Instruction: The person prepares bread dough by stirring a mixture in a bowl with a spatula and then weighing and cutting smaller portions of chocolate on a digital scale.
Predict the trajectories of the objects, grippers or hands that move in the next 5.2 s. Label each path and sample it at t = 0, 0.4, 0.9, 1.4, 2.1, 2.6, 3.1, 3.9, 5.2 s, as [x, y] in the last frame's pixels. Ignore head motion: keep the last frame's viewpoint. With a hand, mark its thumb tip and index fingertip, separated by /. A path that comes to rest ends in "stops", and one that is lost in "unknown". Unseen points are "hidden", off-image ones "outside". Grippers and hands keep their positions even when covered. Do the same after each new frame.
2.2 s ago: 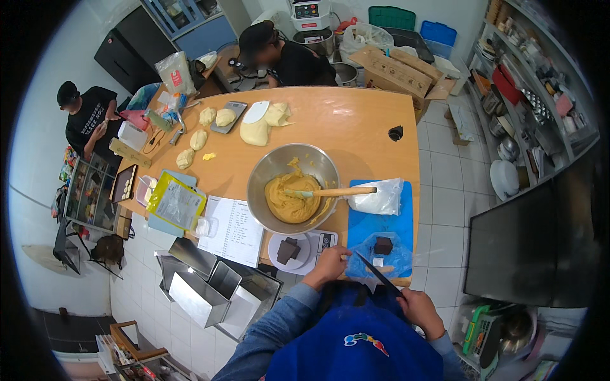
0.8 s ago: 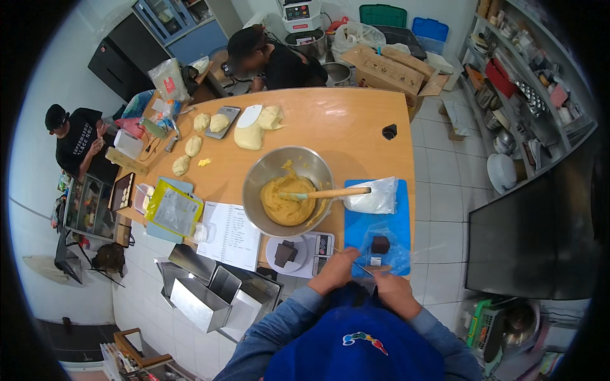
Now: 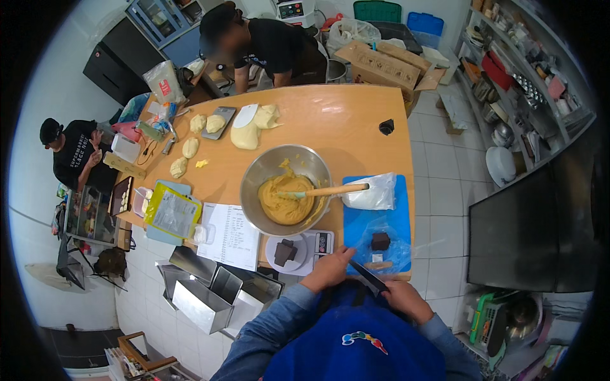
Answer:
kitchen knife with mint-green handle: [375, 281] [386, 283] [387, 288] [389, 299] [388, 297] [382, 286] [374, 281] [381, 254] [362, 251]
left hand: [347, 269]/[352, 252] [343, 267]/[348, 261] [344, 269]/[348, 269] [357, 280]/[359, 277] [362, 278]/[372, 272] [365, 278]/[381, 265] [362, 273]/[377, 265] [330, 262]/[330, 260] [324, 246]/[321, 244]
right hand: [382, 292]/[384, 288] [398, 301]/[403, 298] [399, 308]/[405, 305] [400, 321]/[406, 318] [392, 315]/[397, 313] [384, 301]/[388, 298] [378, 296]/[382, 292] [392, 274]/[396, 272] [362, 194]/[364, 177]

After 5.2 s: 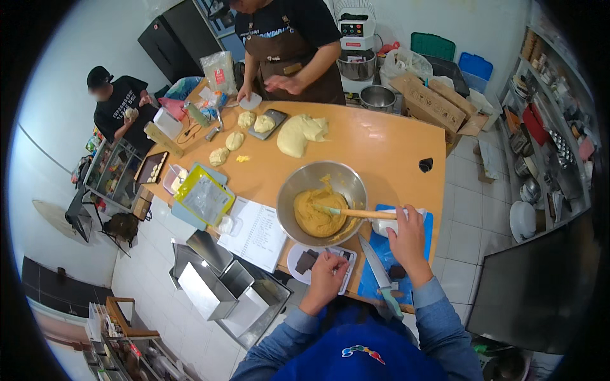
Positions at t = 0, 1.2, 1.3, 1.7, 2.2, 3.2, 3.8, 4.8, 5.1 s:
spatula with wooden handle and mint-green head: [360, 213] [394, 247] [397, 253] [403, 269] [416, 278] [402, 261] [382, 241] [377, 237] [376, 235]
left hand: [347, 264]/[345, 261] [343, 228]/[345, 226] [343, 229]/[345, 226] [347, 233]/[347, 231] [371, 292]/[373, 290] [358, 227]/[355, 225] [355, 229]/[354, 228] [348, 231]/[353, 223] [343, 227]/[343, 221]
right hand: [394, 224]/[400, 208] [399, 262]/[408, 257] [399, 266]/[408, 262] [402, 265]/[409, 263] [426, 273]/[431, 275] [421, 253]/[416, 254] [411, 244]/[405, 243] [396, 240]/[395, 238] [396, 238]/[394, 236]

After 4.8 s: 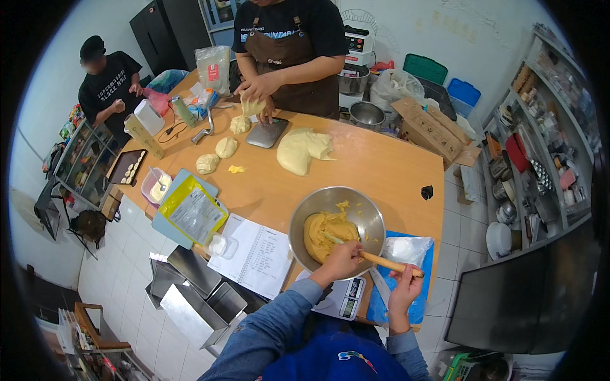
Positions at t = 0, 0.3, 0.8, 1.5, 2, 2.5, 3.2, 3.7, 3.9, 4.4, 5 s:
spatula with wooden handle and mint-green head: [379, 261] [378, 259] [369, 240] [350, 202] [346, 208] [336, 208] [377, 248] [372, 262] [366, 254] [392, 250] [388, 252]
left hand: [358, 257]/[362, 249] [352, 252]/[352, 246] [348, 245]/[350, 239] [340, 237]/[340, 230] [342, 238]/[341, 231] [334, 236]/[329, 226] [301, 260]/[297, 258] [308, 245]/[303, 249] [304, 246]/[300, 249] [307, 241]/[303, 242] [300, 242]/[293, 243]
right hand: [411, 268]/[408, 265] [410, 265]/[407, 263] [388, 236]/[389, 237] [336, 187]/[338, 200] [328, 194]/[336, 207] [320, 200]/[327, 210] [408, 244]/[413, 246] [369, 263]/[374, 262] [370, 257]/[373, 257] [392, 252]/[396, 255] [427, 290]/[432, 284]

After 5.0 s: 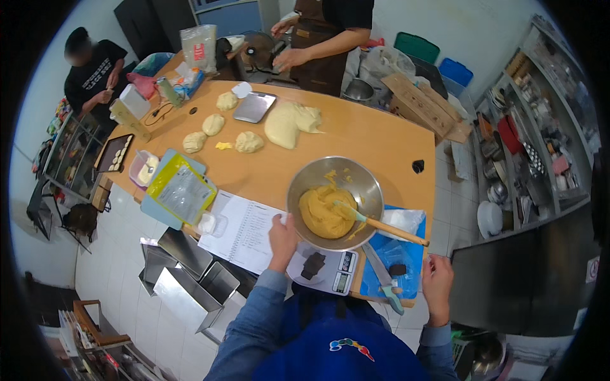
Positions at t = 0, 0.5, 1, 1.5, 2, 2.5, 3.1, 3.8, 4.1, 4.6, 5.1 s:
kitchen knife with mint-green handle: [382, 276] [384, 277] [403, 279] [433, 282] [441, 290] [415, 297] [418, 286] [417, 304] [412, 306] [401, 293] [403, 299]
clear plastic bag with chocolate block: [397, 270] [397, 270] [397, 270] [400, 271] [406, 263] stops
left hand: [292, 216]/[284, 217] [336, 279]/[334, 269] [373, 293]/[363, 290] [383, 282]/[381, 281] [400, 283]/[398, 264] [365, 283]/[363, 275] [369, 294]/[368, 284] [375, 287]/[372, 280] [370, 282]/[366, 276] [362, 275]/[362, 266] [313, 271]/[299, 255]
right hand: [422, 265]/[427, 258] [390, 304]/[395, 292] [406, 309]/[410, 308] [429, 306]/[432, 306] [431, 311]/[434, 309] [420, 320]/[423, 316] [419, 305]/[422, 304] [421, 320]/[425, 317] [414, 324]/[418, 320] [405, 324]/[409, 321] [400, 326]/[403, 323]

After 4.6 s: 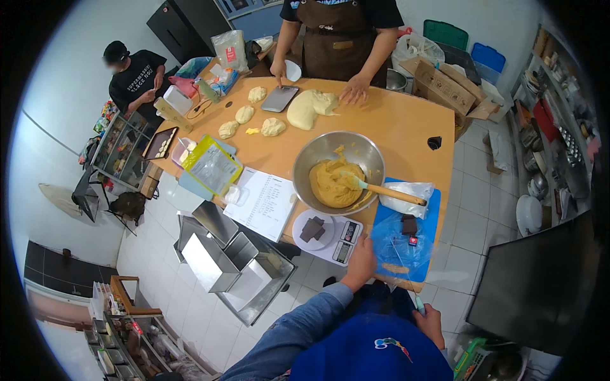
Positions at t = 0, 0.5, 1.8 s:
dark chocolate piece: [311, 230] [312, 229] [386, 256]
left hand: [369, 251]/[369, 242] [317, 239]/[302, 222] [388, 264]/[383, 245]
right hand: [413, 312]/[419, 310] [406, 312]/[410, 310] [409, 306]/[416, 297]

